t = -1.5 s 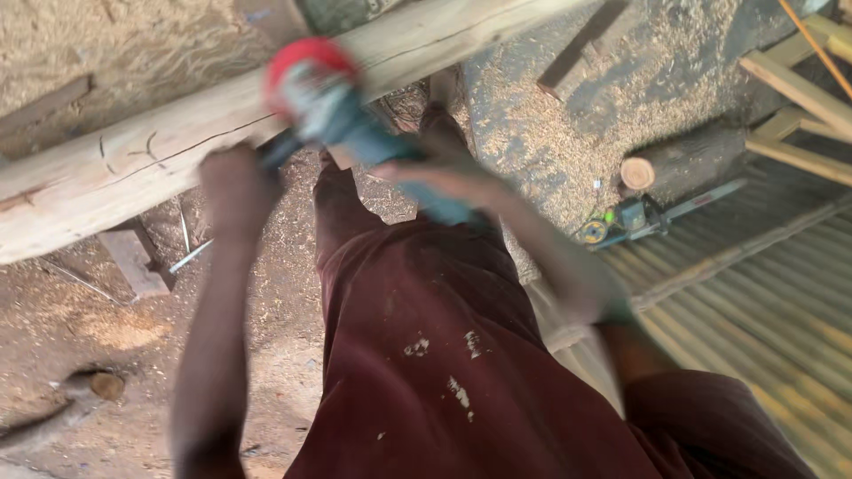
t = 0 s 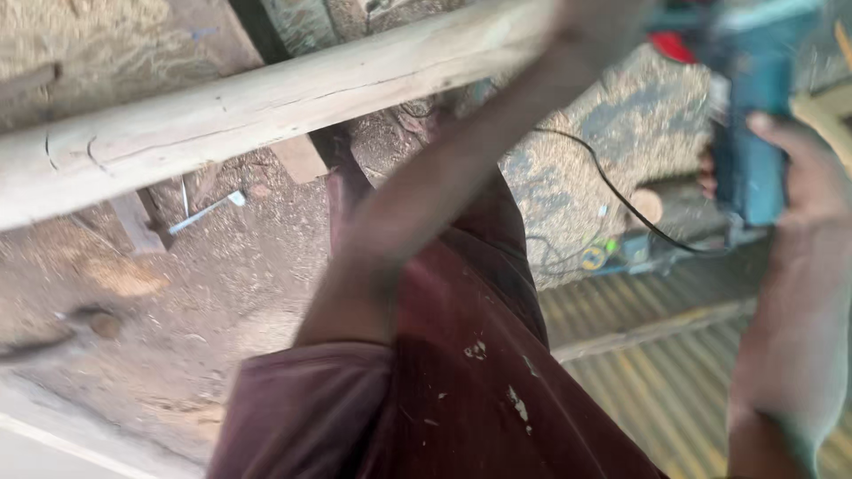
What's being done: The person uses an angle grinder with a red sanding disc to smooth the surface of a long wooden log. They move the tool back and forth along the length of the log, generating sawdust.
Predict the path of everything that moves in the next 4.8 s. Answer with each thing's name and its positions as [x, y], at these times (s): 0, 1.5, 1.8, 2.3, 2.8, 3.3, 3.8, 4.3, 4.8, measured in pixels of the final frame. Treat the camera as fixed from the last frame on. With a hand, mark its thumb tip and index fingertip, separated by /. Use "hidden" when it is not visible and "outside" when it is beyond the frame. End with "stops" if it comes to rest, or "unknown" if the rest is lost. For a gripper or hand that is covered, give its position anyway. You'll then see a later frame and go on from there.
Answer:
angle grinder with red sanding disc: [752, 80] [531, 49] [222, 186] [613, 14] [435, 96] [539, 64] [698, 68] [718, 108] [696, 107]
long pale wooden log: [266, 109] [266, 109] [266, 109] [266, 109] [266, 109] [266, 109] [266, 109] [260, 53] [290, 43]
right hand: [738, 126]/[708, 128] [539, 128]/[537, 97] [273, 230]/[302, 202] [627, 71]/[610, 71] [467, 168]/[464, 128] [552, 137]/[552, 99] [663, 126]/[658, 114] [659, 177]/[659, 159] [632, 174]/[638, 152]

